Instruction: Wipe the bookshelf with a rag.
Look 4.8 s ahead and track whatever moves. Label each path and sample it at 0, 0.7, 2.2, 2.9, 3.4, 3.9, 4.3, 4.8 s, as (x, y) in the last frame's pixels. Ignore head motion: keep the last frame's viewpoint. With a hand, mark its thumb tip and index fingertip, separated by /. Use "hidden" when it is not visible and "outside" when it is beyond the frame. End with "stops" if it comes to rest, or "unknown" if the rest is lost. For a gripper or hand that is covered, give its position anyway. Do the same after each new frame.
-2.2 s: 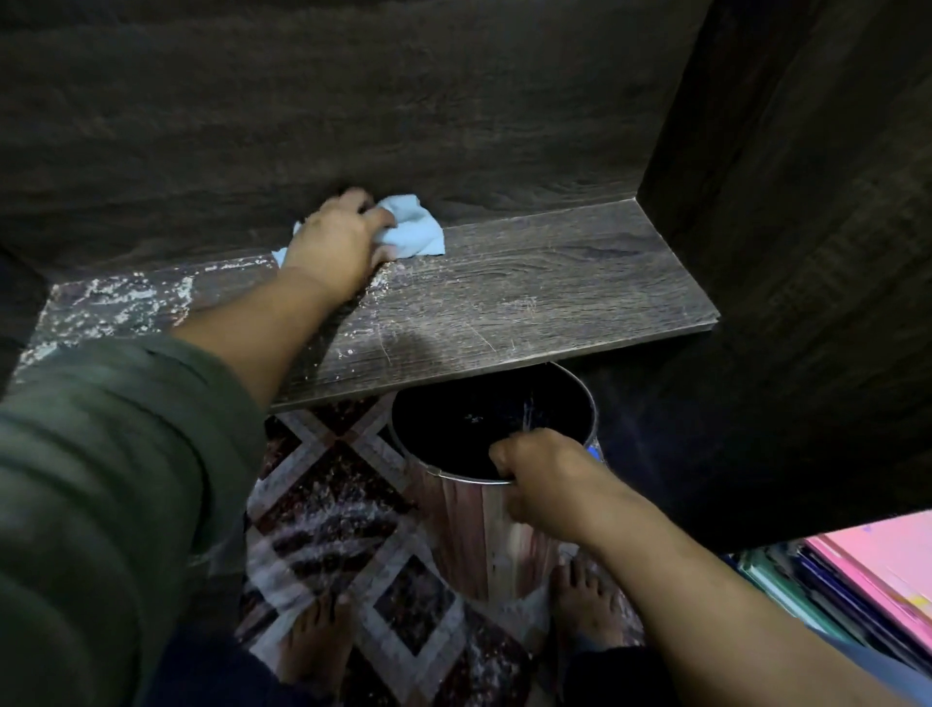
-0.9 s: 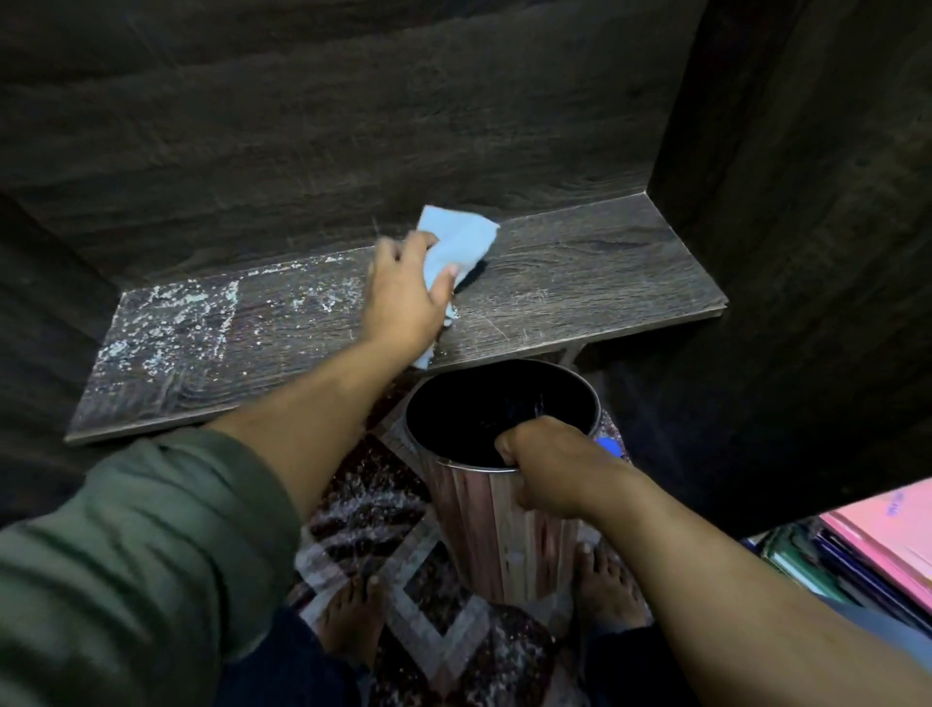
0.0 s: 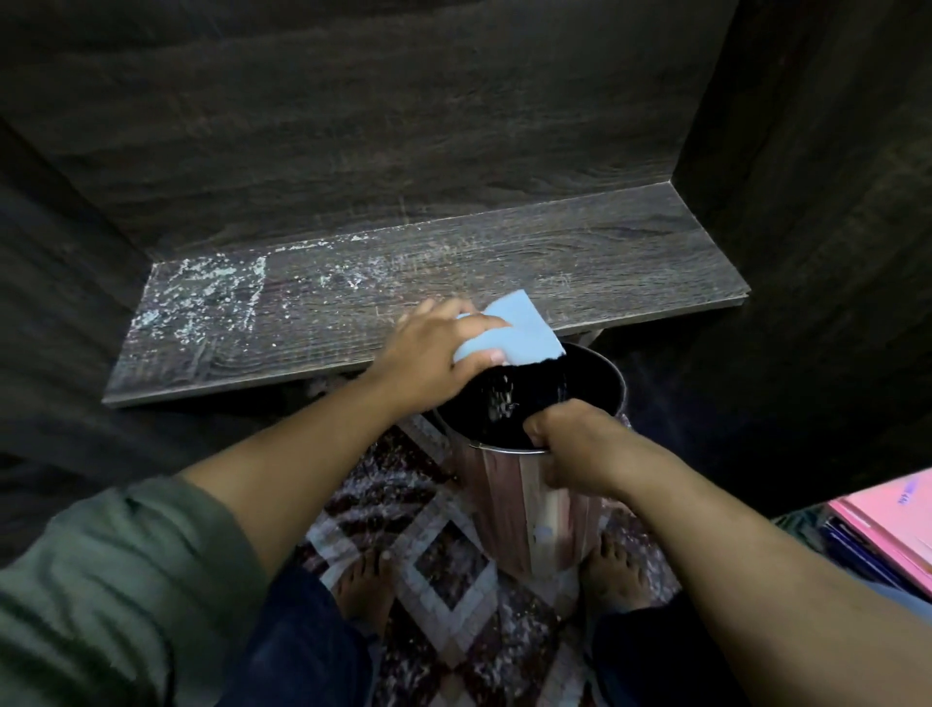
light blue rag: (505, 335) (499, 349) (170, 328) (162, 328) (239, 287) (402, 311) (353, 283) (467, 329)
wood-patterned trash bin: (530, 452) (509, 460) (424, 463) (449, 462) (450, 462) (462, 461) (481, 457) (480, 459)
left hand: (504, 349)/(505, 319) (493, 357)/(491, 328) (192, 349)/(147, 346) (182, 343)/(141, 348) (260, 313)/(223, 296) (404, 324)/(384, 302) (366, 295)/(348, 270) (456, 332)/(472, 311)
right hand: (556, 464)/(556, 453) (540, 469)/(543, 461) (459, 484)/(458, 466) (472, 485)/(474, 466) (468, 483)/(466, 463) (483, 483)/(484, 467) (501, 479)/(501, 462) (505, 476)/(496, 465)

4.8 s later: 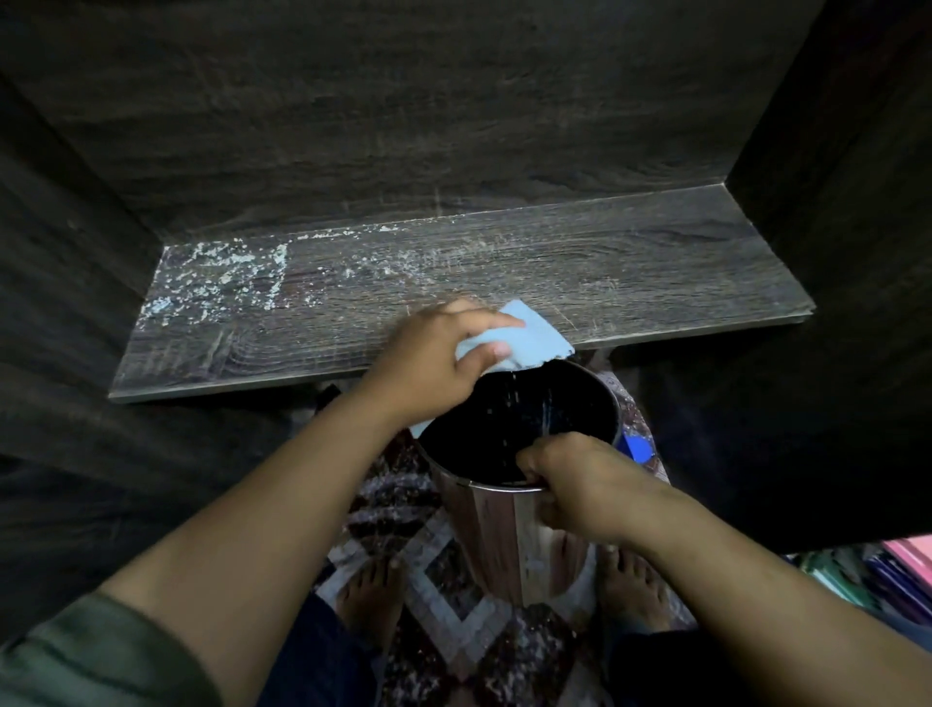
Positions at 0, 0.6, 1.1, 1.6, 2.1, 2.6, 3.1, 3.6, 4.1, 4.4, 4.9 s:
light blue rag: (513, 338) (517, 341) (487, 315) (464, 316) (395, 203) (400, 227) (404, 217) (409, 276) (455, 232) (496, 275) (461, 296)
wood-patterned trash bin: (518, 478) (521, 477) (521, 476) (515, 472) (498, 469) (506, 466) (503, 473) (503, 476) (533, 479) (529, 472) (534, 481)
left hand: (502, 342)/(518, 318) (504, 355)/(519, 327) (486, 347)/(481, 299) (450, 341)/(454, 302) (364, 247)/(379, 202) (396, 241)/(386, 213) (396, 230)/(380, 200) (428, 290)/(391, 261) (453, 243)/(440, 210) (504, 292)/(493, 263) (463, 313)/(446, 275)
right hand: (545, 498)/(538, 487) (549, 500)/(556, 487) (547, 499)/(557, 484) (534, 494)/(535, 477) (515, 491)/(509, 468) (530, 484)/(526, 467) (534, 487)/(535, 477) (532, 486)/(513, 480) (558, 479)/(538, 476) (556, 472)/(535, 461) (560, 481)/(537, 474)

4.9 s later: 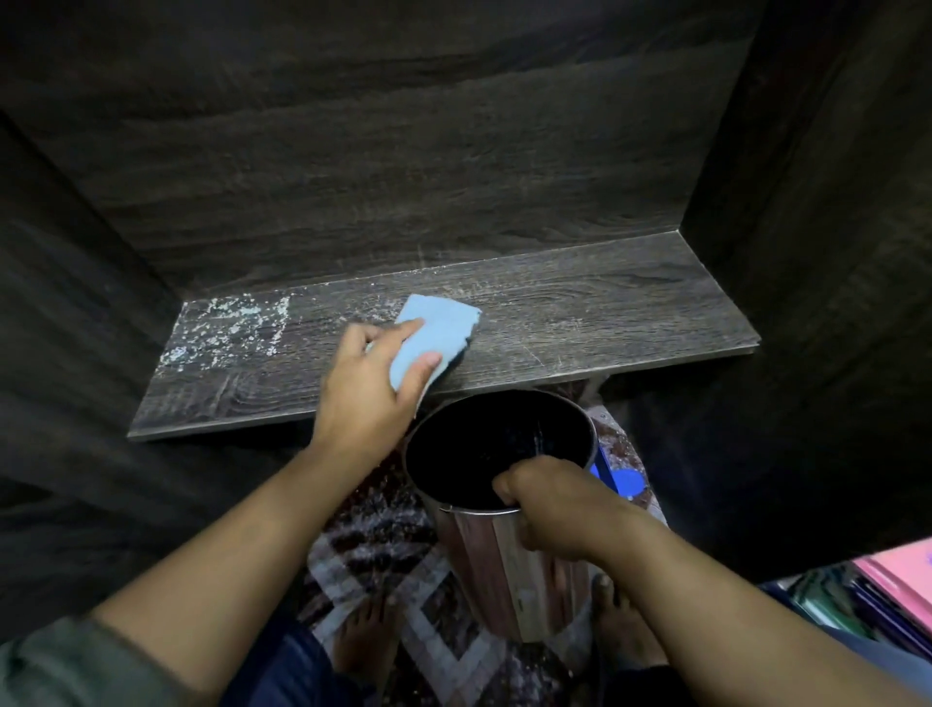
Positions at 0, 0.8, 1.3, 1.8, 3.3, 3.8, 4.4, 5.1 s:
light blue rag: (431, 338) (184, 308) (182, 350) (284, 312) (453, 327) (482, 356) (455, 373) (451, 237)
wood-patterned trash bin: (502, 506) (442, 501) (446, 515) (446, 509) (477, 486) (497, 491) (481, 501) (489, 491)
left hand: (431, 353)/(419, 321) (200, 328)/(172, 317) (213, 359)/(168, 361) (294, 334)/(263, 320) (444, 341)/(444, 317) (481, 373)/(489, 351) (455, 383)/(452, 358) (426, 263)/(424, 229)
right hand: (526, 505)/(506, 499) (464, 509)/(459, 500) (472, 536)/(473, 515) (473, 529)/(471, 512) (491, 510)/(478, 493) (518, 512)/(505, 495) (508, 508)/(485, 495) (515, 502)/(501, 491)

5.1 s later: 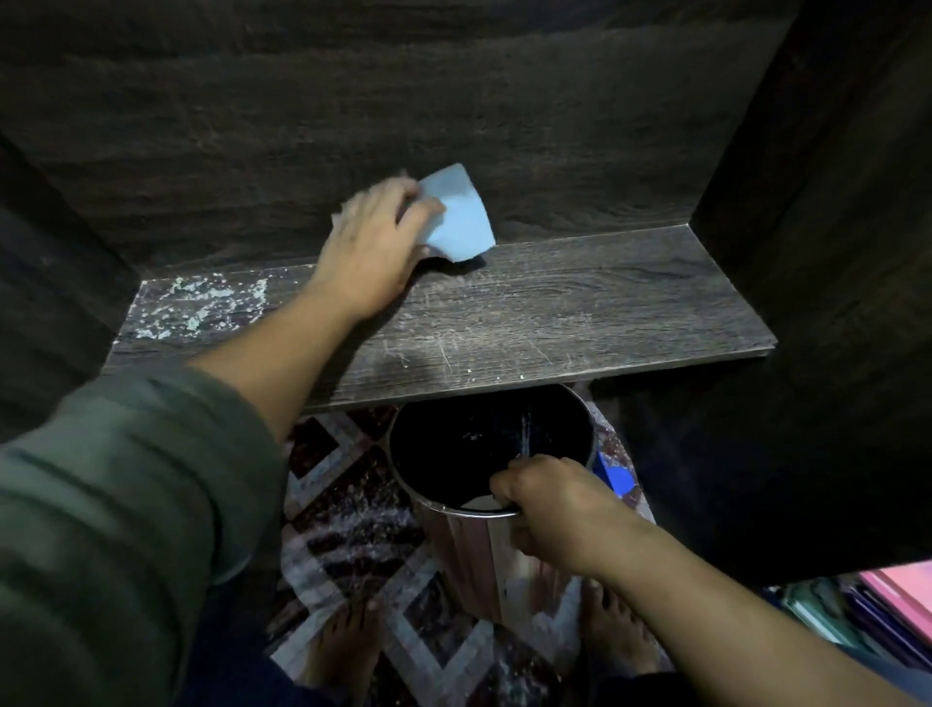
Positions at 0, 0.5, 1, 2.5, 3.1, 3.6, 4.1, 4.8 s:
light blue rag: (453, 219) (449, 260) (444, 271) (433, 312) (355, 345) (496, 348) (528, 394) (441, 349)
wood-patterned trash bin: (491, 501) (490, 503) (495, 505) (500, 513) (505, 517) (534, 525) (536, 522) (495, 517)
left hand: (424, 247)/(423, 208) (454, 264)/(435, 241) (436, 285)/(427, 258) (430, 324)/(426, 296) (363, 360)/(338, 342) (478, 358)/(483, 328) (516, 410)/(527, 377) (443, 383)/(429, 335)
right hand: (519, 514)/(503, 501) (518, 510)/(494, 495) (521, 512)/(500, 500) (527, 522)/(514, 511) (533, 523)/(529, 514) (560, 526)/(567, 520) (563, 518)/(570, 516) (519, 516)/(524, 513)

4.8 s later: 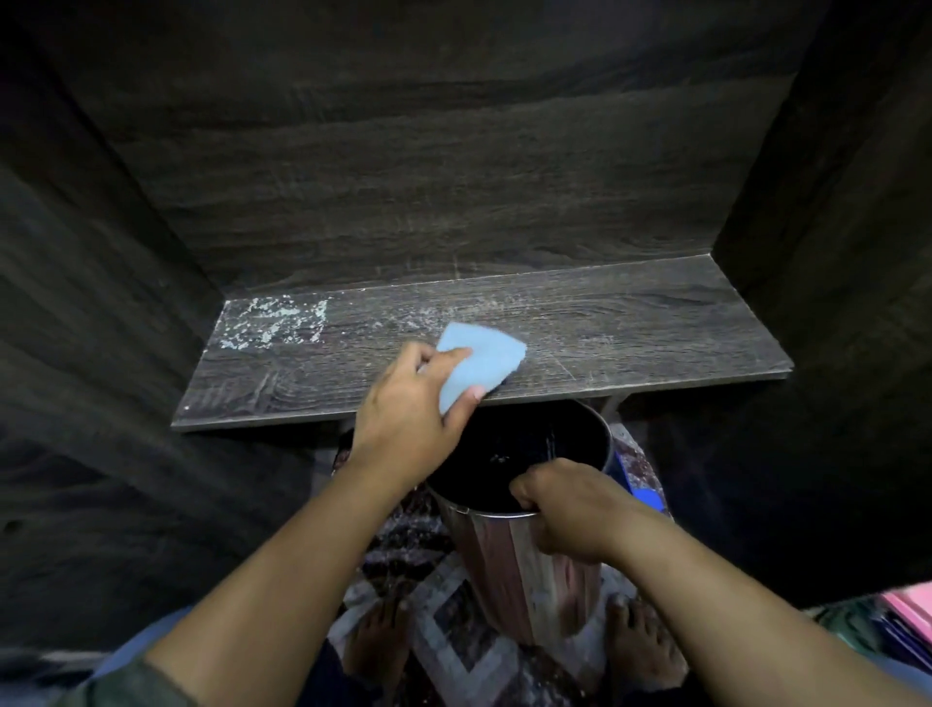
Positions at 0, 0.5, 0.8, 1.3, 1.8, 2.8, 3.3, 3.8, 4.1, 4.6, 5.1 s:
light blue rag: (475, 361) (254, 314) (222, 353) (366, 337) (222, 343) (294, 337) (262, 330) (444, 337) (373, 323) (488, 354) (484, 333)
wood-patterned trash bin: (518, 512) (473, 500) (468, 502) (478, 512) (492, 514) (487, 514) (498, 510) (500, 510) (520, 511) (513, 505) (513, 505)
left hand: (476, 390)/(465, 349) (267, 328)/(237, 315) (241, 369)/(199, 364) (367, 351)/(342, 333) (246, 353)/(213, 351) (310, 347)/(276, 334) (263, 346)/(239, 331) (429, 338)/(430, 321) (378, 325)/(364, 307) (484, 362)/(485, 345) (465, 346)/(477, 323)
right hand: (540, 514)/(544, 507) (499, 507)/(495, 495) (494, 515)/(491, 501) (502, 526)/(506, 512) (510, 530)/(515, 514) (509, 536)/(509, 515) (518, 529)/(517, 507) (522, 529)/(515, 509) (540, 527)/(538, 510) (537, 526)/(526, 511) (539, 524)/(529, 511)

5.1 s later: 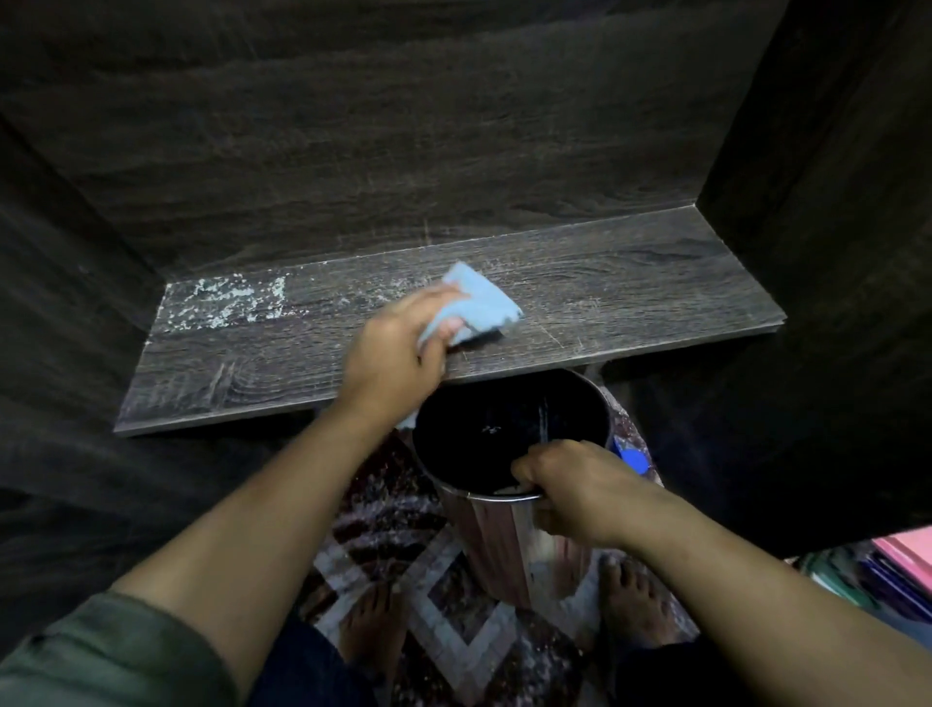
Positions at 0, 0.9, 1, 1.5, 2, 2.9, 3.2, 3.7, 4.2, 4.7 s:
light blue rag: (469, 305) (469, 349) (475, 364) (286, 285) (183, 325) (258, 292) (372, 304) (367, 286) (478, 324) (483, 332)
wood-patterned trash bin: (511, 487) (516, 486) (517, 487) (475, 479) (485, 487) (496, 484) (504, 483) stops
left hand: (449, 320)/(460, 293) (460, 373)/(460, 335) (467, 383)/(469, 346) (290, 308)/(268, 280) (214, 339)/(148, 324) (272, 313)/(238, 293) (385, 319)/(362, 287) (371, 298)/(349, 272) (476, 349)/(467, 304) (475, 355)/(462, 311)
right hand: (540, 505)/(529, 492) (550, 498)/(540, 486) (546, 495)/(536, 483) (501, 487)/(496, 474) (502, 504)/(507, 487) (513, 505)/(524, 486) (521, 503)/(511, 487) (535, 504)/(529, 482) (534, 497)/(530, 479) (527, 493)/(531, 480)

